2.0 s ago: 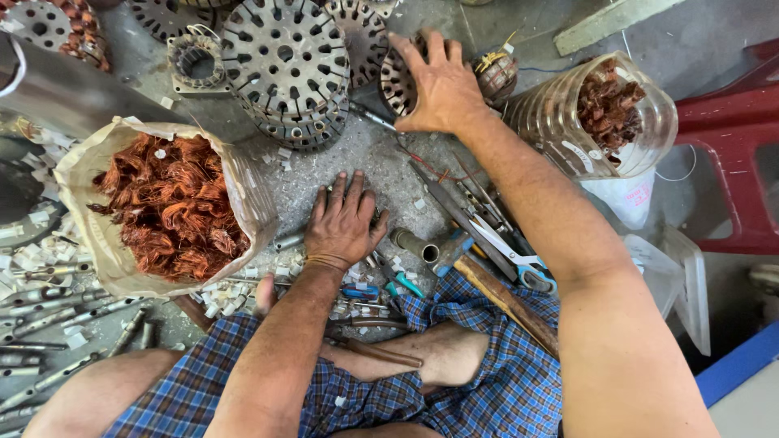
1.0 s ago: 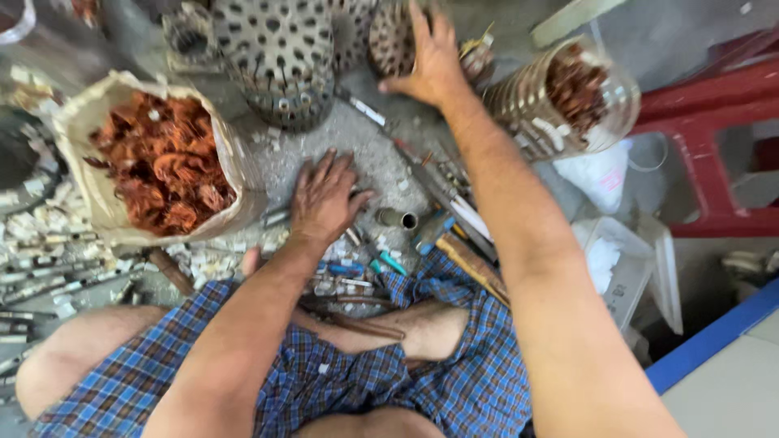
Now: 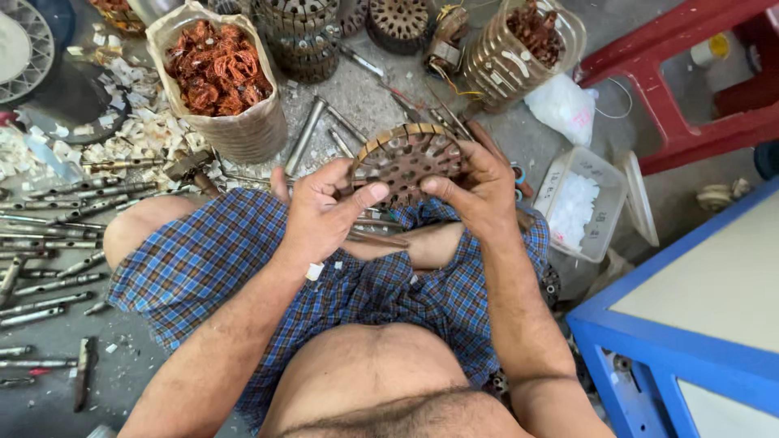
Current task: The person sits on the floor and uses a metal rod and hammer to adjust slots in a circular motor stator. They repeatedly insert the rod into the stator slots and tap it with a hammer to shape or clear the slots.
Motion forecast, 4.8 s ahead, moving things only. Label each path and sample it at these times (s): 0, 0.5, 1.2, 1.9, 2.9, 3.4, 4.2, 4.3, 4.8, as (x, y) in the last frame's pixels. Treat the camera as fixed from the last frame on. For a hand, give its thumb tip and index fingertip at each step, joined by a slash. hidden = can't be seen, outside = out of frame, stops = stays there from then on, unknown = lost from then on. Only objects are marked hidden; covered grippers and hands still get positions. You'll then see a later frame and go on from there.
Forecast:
rusty round slotted stator: (408, 164) (404, 212) (379, 222) (295, 157) (274, 147) (259, 151) (277, 158) (273, 155) (271, 152)
long blue-handled screwdriver: (348, 192) (348, 192) (348, 192) (348, 192) (335, 190) (384, 207) (381, 217) (379, 211) (389, 211)
left hand: (382, 188)/(376, 175) (358, 220)/(379, 186) (362, 217)/(365, 192) (291, 157)/(292, 135) (277, 153)/(264, 131) (255, 153)/(250, 136) (266, 158)/(271, 138) (262, 155)/(268, 137) (268, 153)/(248, 135)
right hand: (427, 179)/(438, 140) (429, 221)/(440, 214) (416, 218)/(424, 208) (374, 209)/(369, 202) (348, 195)/(342, 177) (408, 234)/(405, 217) (400, 244)/(392, 219) (404, 241)/(398, 213) (417, 241)/(412, 216)

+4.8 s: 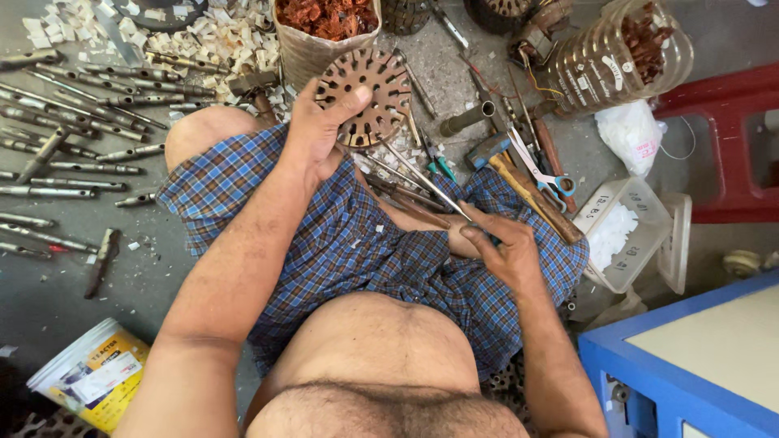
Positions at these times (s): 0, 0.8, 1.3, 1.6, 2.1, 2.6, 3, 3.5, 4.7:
rusty round slotted stator: (364, 97) (373, 102) (385, 97) (422, 106) (449, 109) (428, 84) (409, 80) (407, 89) (400, 75)
long blue-handled screwdriver: (443, 196) (445, 179) (463, 180) outside outside (537, 197) (496, 202) (451, 210) (443, 207)
left hand: (365, 97)/(343, 72) (356, 102)/(365, 94) (371, 99)/(375, 89) (415, 106)/(422, 89) (439, 104)/(449, 96) (419, 95)/(413, 72) (408, 103)/(392, 70) (397, 91)/(404, 87) (382, 95)/(372, 61)
right hand: (467, 235)/(470, 209) (447, 219)/(454, 191) (446, 220)/(454, 190) (479, 253)/(496, 218) (493, 256)/(512, 224) (478, 226)/(493, 198) (474, 240)/(475, 218) (460, 243)/(455, 216) (456, 247)/(455, 223)

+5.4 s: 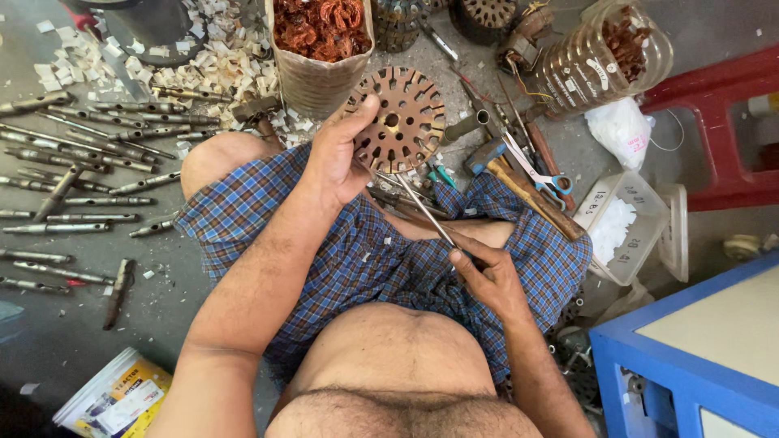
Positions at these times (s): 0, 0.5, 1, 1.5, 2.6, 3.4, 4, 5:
rusty round slotted stator: (394, 119) (408, 125) (407, 128) (385, 103) (415, 144) (390, 106) (405, 134) (384, 119)
long blue-handled screwdriver: (436, 224) (425, 224) (423, 222) (438, 213) (440, 236) (448, 213) (435, 232) (433, 220)
left hand: (370, 99)/(386, 91) (385, 108)/(401, 101) (387, 115)/(391, 106) (363, 101)/(365, 87) (403, 133)/(410, 116) (377, 111)/(374, 93) (395, 126)/(403, 112) (377, 114)/(378, 101)
right hand: (452, 255)/(447, 230) (444, 249)/(431, 228) (438, 247)/(424, 227) (450, 245)/(447, 226) (460, 253)/(439, 244) (460, 245)/(453, 227) (455, 256)/(440, 239) (447, 251)/(444, 231)

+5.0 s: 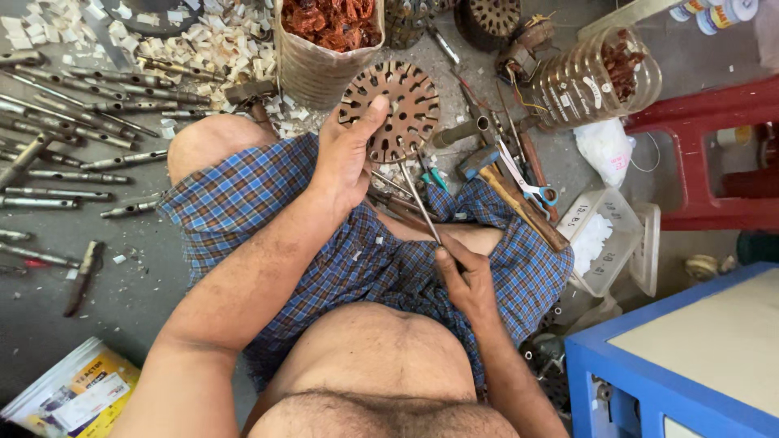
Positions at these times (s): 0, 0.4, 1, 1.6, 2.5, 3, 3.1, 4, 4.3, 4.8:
rusty round slotted stator: (388, 112) (420, 147) (416, 148) (408, 117) (417, 123) (405, 121) (403, 120) (390, 106) (381, 99) (399, 122)
long blue-handled screwdriver: (427, 219) (441, 233) (431, 230) (448, 211) (478, 204) (470, 201) (463, 195) (447, 201) (449, 205) (430, 226)
left hand: (382, 106)/(383, 94) (409, 128)/(418, 120) (404, 129)/(412, 127) (396, 120)/(381, 108) (406, 143)/(420, 123) (400, 135)/(407, 120) (399, 133)/(393, 114) (389, 121)/(393, 103) (370, 103)/(375, 85) (389, 116)/(393, 102)
right hand: (439, 251)/(437, 232) (459, 251)/(444, 238) (443, 250)/(428, 237) (449, 233)/(453, 213) (485, 227)/(480, 205) (473, 225)/(469, 204) (464, 224)/(464, 202) (448, 232)/(443, 206) (458, 237)/(452, 218) (446, 253)/(435, 237)

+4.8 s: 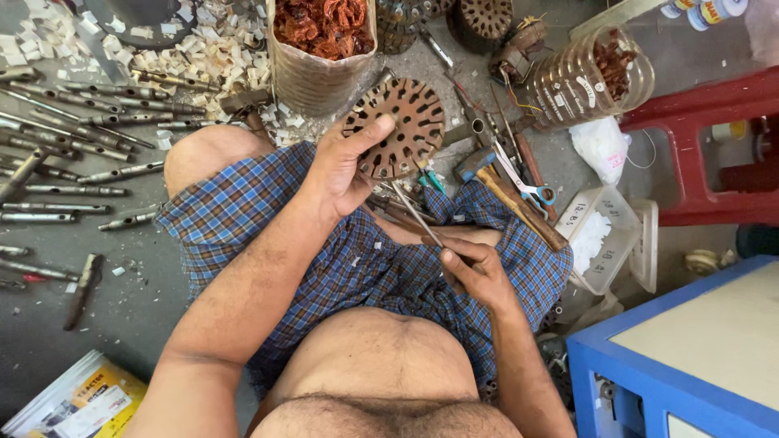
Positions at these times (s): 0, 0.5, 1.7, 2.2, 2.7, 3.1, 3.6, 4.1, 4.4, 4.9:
rusty round slotted stator: (393, 128) (389, 121) (369, 107) (395, 104) (405, 116) (393, 113) (379, 106) (381, 108) (384, 116) (399, 130)
long blue-handled screwdriver: (427, 229) (430, 222) (432, 199) (433, 197) (443, 210) (425, 209) (425, 210) (443, 212) (437, 218) (443, 228)
left hand: (383, 123)/(386, 109) (382, 122)/(386, 113) (364, 115)/(355, 101) (380, 117)/(373, 114) (388, 121)/(395, 106) (375, 112)/(381, 102) (370, 111)/(368, 96) (374, 119)/(374, 100) (381, 126)/(384, 103) (394, 136)/(394, 102)
right hand: (444, 255)/(433, 240) (439, 253)/(437, 237) (439, 225)/(439, 204) (424, 223)/(432, 200) (453, 236)/(434, 221) (427, 238)/(422, 217) (434, 241)/(425, 223) (453, 245)/(449, 223) (452, 249)/(444, 228) (458, 250)/(440, 235)

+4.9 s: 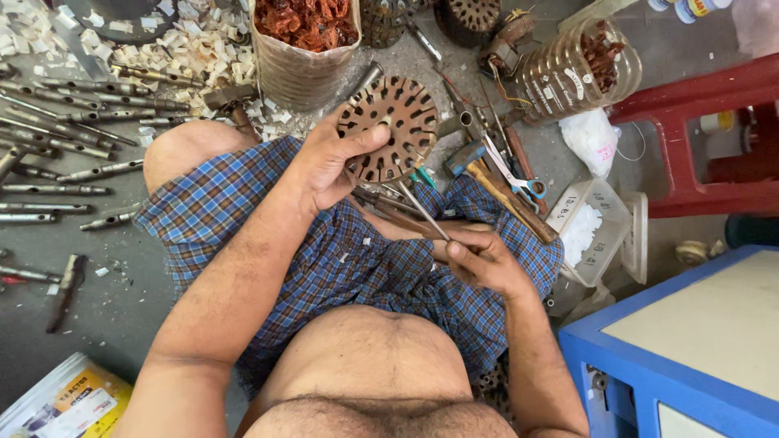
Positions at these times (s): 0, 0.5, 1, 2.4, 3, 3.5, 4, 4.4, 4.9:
rusty round slotted stator: (387, 128) (383, 127) (400, 157) (381, 133) (374, 131) (360, 123) (361, 112) stops
long blue-handled screwdriver: (435, 225) (434, 222) (434, 238) (429, 214) (432, 207) (412, 204) (418, 204) (418, 208) (428, 207)
left hand: (381, 134)/(382, 100) (383, 132)/(376, 102) (394, 147)/(402, 133) (376, 132)/(357, 119) (367, 125)/(345, 117) (357, 118)/(340, 112) (361, 116)/(339, 100) (346, 109)/(338, 93) (355, 115)/(338, 87)
right hand: (450, 247)/(432, 233) (445, 247)/(435, 228) (450, 255)/(430, 247) (433, 238)/(427, 216) (438, 233)/(433, 212) (409, 235)/(408, 212) (420, 234)/(409, 217) (424, 239)/(415, 219) (436, 238)/(425, 221)

